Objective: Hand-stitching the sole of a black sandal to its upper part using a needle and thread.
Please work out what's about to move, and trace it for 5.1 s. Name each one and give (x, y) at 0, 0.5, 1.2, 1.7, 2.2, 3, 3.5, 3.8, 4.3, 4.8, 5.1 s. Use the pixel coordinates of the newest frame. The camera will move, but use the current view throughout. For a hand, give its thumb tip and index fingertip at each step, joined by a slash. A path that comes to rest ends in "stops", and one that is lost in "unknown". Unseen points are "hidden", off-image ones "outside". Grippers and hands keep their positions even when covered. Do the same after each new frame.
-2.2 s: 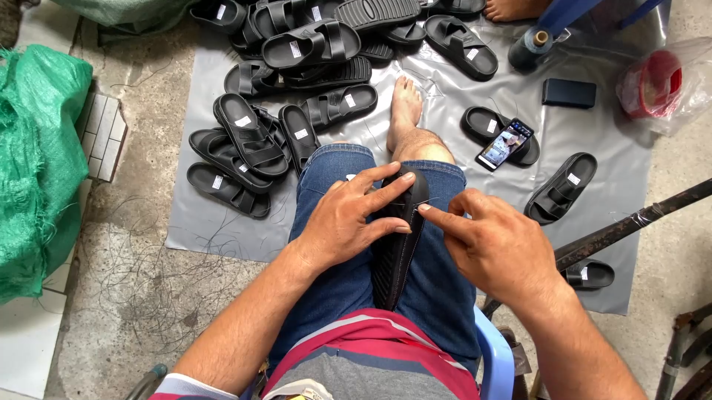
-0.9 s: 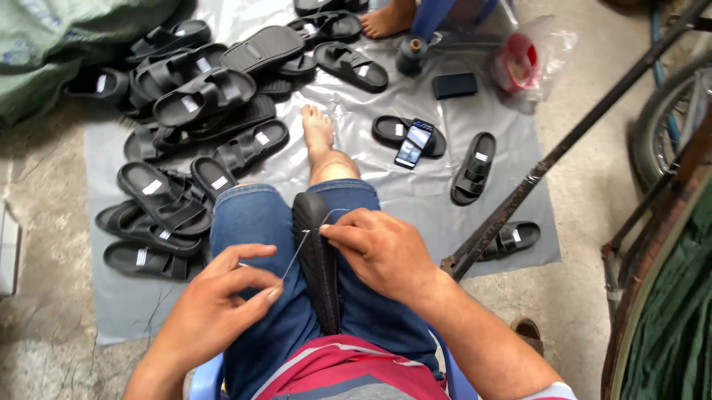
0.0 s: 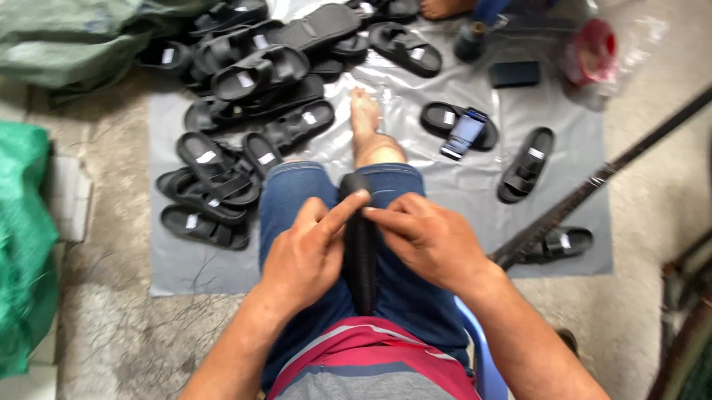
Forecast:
wooden-handled stitching needle (awl): (387, 220) (434, 219) (382, 214) (374, 231) (368, 248) (401, 229) (401, 233) (397, 230) (448, 323) (414, 354) (452, 300)
red thread snips: hidden hidden hidden hidden hidden hidden hidden hidden (403, 349) (393, 362) (421, 294)
thin white thread: (370, 219) (384, 210) (370, 205) (359, 215) (343, 226) (360, 220) (364, 221) (362, 220) stops
left hand: (336, 235)/(360, 198) (359, 227)/(364, 192) (357, 209)/(356, 205) (347, 216)/(349, 204) (318, 254)/(334, 251) (344, 235)/(347, 210) (351, 229)/(343, 201) (344, 228)/(345, 204) (230, 271)/(218, 256) (327, 301)/(332, 284) (365, 239)/(363, 210)
right hand: (383, 230)/(368, 217) (442, 234)/(409, 210) (390, 211)/(375, 217) (371, 231)/(370, 225) (363, 240)/(363, 240) (379, 220)/(385, 226) (385, 223)/(389, 229) (380, 218)/(385, 227) (423, 334)/(422, 319) (399, 374)/(400, 365) (430, 298)/(422, 286)

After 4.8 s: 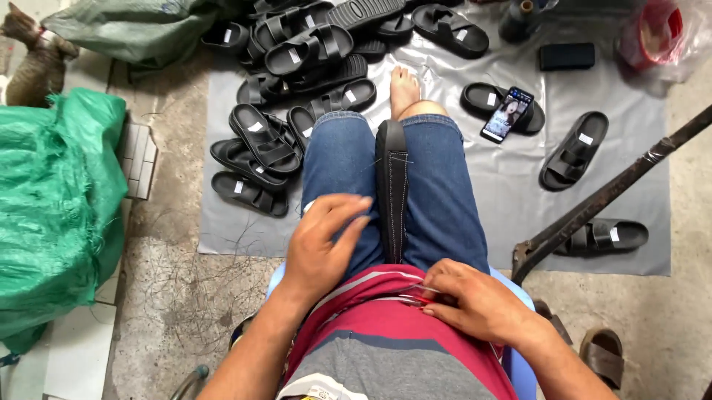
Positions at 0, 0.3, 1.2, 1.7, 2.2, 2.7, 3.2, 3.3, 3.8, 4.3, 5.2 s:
black sandal with white stitching: (392, 191) (394, 193) (397, 182) (397, 182) (399, 180) (402, 186) (446, 189) (444, 189) (447, 194) (446, 194) (437, 187)
wooden-handled stitching needle (awl): (442, 294) (483, 246) (448, 175) (441, 168) (437, 171) (498, 202) (544, 193) (543, 189) (536, 182) (537, 180) (514, 182)
red thread snips: (421, 299) (452, 238) (424, 165) (419, 161) (420, 164) (478, 192) (522, 180) (520, 176) (515, 171) (514, 170) (495, 173)
thin white thread: (394, 158) (393, 157) (391, 153) (392, 155) (376, 167) (358, 179) (339, 192) stops
left hand: (363, 219)/(368, 203) (401, 172)/(402, 142) (386, 155)/(387, 151) (384, 154)/(384, 159) (396, 158)/(398, 159) (384, 174)/(390, 139) (467, 174)/(475, 152) (455, 172)/(473, 152) (472, 157)/(490, 149) (475, 154)/(492, 146) (459, 147)/(480, 137)
right hand: (426, 310)/(427, 304) (461, 241)/(454, 233) (414, 172)/(418, 153) (408, 167)/(413, 153) (406, 166)/(412, 155) (462, 194)/(472, 178) (503, 186)/(515, 161) (502, 182)/(512, 157) (500, 177)/(508, 155) (501, 176)/(505, 154) (481, 178)/(489, 160)

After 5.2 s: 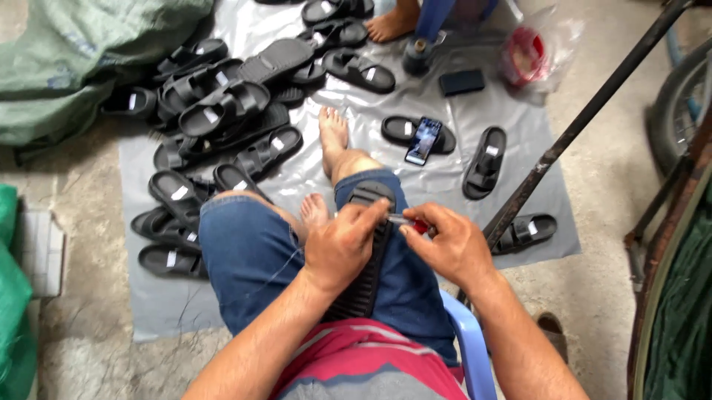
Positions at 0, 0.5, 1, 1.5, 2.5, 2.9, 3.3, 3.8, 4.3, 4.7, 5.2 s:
black sandal with white stitching: (365, 251) (362, 256) (359, 257) (322, 250) (334, 238) (332, 236) (337, 236) (333, 230) (334, 233) (318, 230) (318, 230)
wooden-handled stitching needle (awl): (432, 230) (455, 241) hidden hidden hidden hidden (373, 257) (367, 249) (375, 248) (356, 263) (363, 257)
red thread snips: (414, 224) (443, 231) (399, 211) (369, 329) (395, 308) stops
left hand: (376, 213)/(392, 202) (376, 228)/(386, 221) (307, 240)/(324, 242) (344, 294)/(323, 275) (355, 294)/(320, 256) (356, 297)/(321, 256) (357, 309)/(333, 262) (354, 303)/(329, 260) (328, 283)/(313, 251) (266, 256)/(287, 227) (276, 250)/(318, 239)
right hand: (403, 230)/(406, 213) (424, 233)/(434, 215) (364, 225)/(390, 204) (363, 344)/(365, 327) (359, 271)/(350, 240) (347, 277)/(341, 242) (356, 272)/(348, 239) (350, 265)/(342, 234) (360, 253)/(354, 233) (333, 264)/(325, 252) (324, 279)/(323, 278)

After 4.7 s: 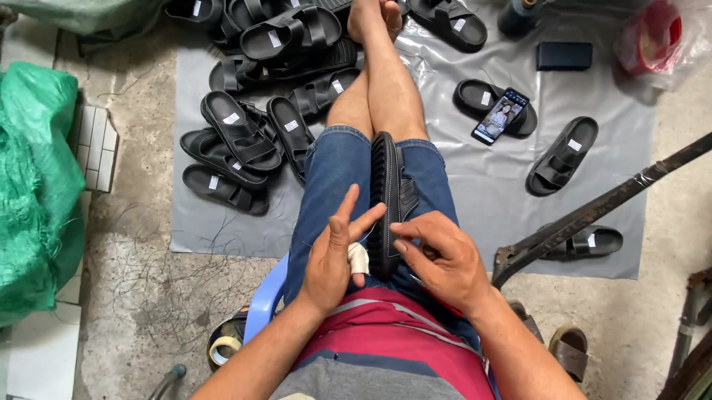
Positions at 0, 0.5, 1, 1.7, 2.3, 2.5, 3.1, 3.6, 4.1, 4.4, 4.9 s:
wooden-handled stitching needle (awl): (424, 247) (432, 242) (439, 238) (408, 254) (408, 251) (420, 251) (430, 241) (464, 263) (458, 293) (452, 293) (444, 266)
red thread snips: (443, 298) (443, 298) (443, 298) (443, 298) (443, 298) (443, 298) (443, 298) (443, 298) (437, 291) (438, 292) (438, 314)
thin white thread: (317, 247) (316, 249) (314, 251) (321, 252) (317, 249) (315, 248) (323, 252) (350, 211) hidden hidden hidden
left hand: (329, 217)/(352, 187) (340, 212)/(381, 208) (371, 232)/(387, 215) (355, 219)/(374, 191) (351, 212)/(380, 189) (334, 209)/(372, 185) (384, 237)/(373, 200) (296, 207)/(297, 190) (352, 243)/(359, 215) (380, 280)/(377, 222) (380, 276)/(378, 215)
right hand: (396, 241)/(391, 226) (381, 254)/(382, 254) (406, 230)/(406, 222) (378, 248)/(385, 237) (379, 253)/(383, 243) (391, 249)/(395, 240) (396, 238)/(407, 227) (436, 264)/(440, 248) (440, 300)/(439, 286) (437, 307)/(435, 286) (425, 273)/(416, 248)

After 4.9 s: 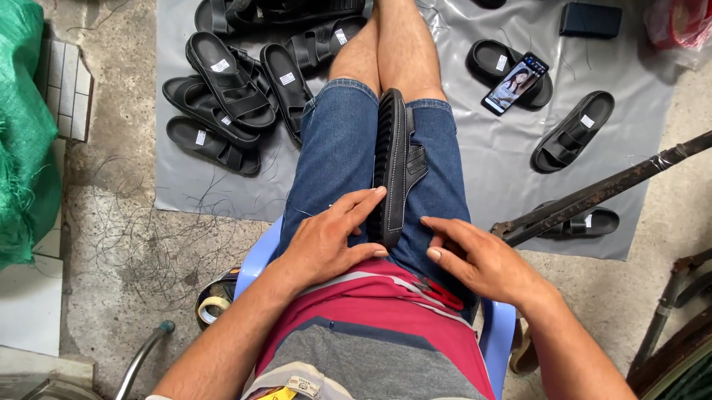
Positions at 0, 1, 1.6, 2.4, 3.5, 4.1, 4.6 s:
wooden-handled stitching needle (awl): (451, 244) (430, 287) (449, 260) (430, 247) (422, 237) (426, 235) (418, 231)
red thread snips: (441, 293) (417, 296) (427, 263) (439, 274) stops
thin white thread: hidden (303, 228) (312, 241) (325, 261) hidden hidden hidden
left hand: (383, 252)/(384, 186) (377, 250)/(381, 246) (361, 242)/(371, 217) (335, 351)/(330, 339) (385, 246)/(386, 194) (397, 244)/(395, 193) (396, 245)/(394, 190)
right hand: (430, 251)/(421, 223) (408, 295)/(412, 290) (428, 268)/(429, 252) (431, 256)/(417, 234) (427, 241)/(400, 232) (432, 242)/(407, 227) (409, 231)/(401, 224)

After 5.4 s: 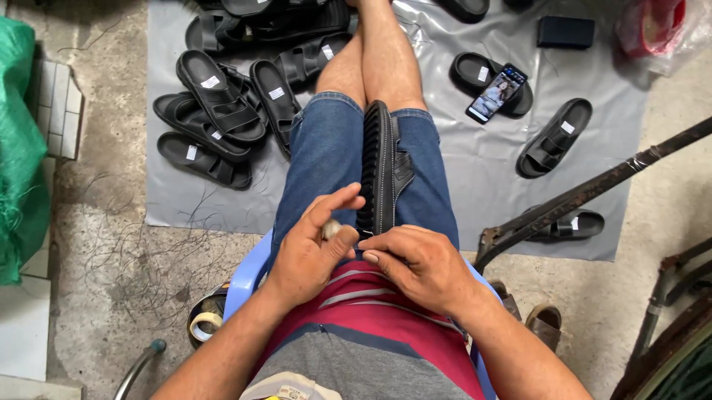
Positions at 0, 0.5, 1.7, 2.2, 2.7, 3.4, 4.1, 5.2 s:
wooden-handled stitching needle (awl): (387, 242) (406, 236) (613, 191) (434, 239) (466, 188) (414, 58) (516, 161) (442, 271)
thin white thread: (363, 236) (377, 245) (391, 231) (338, 236) (330, 241) (369, 239) (418, 238) (418, 238)
left hand: (353, 230)/(353, 187) (358, 271)/(364, 265) (342, 245)/(359, 204) (20, 196)/(29, 189) outside (395, 236)/(368, 170) (384, 254)/(369, 183) (367, 262)/(369, 203)
right hand: (368, 252)/(359, 249) (394, 225)/(389, 226) (604, 190)/(602, 155) (416, 246)/(409, 225) (448, 195)/(453, 190) (397, 73)/(403, 66) (490, 157)/(492, 156) (428, 280)/(432, 273)

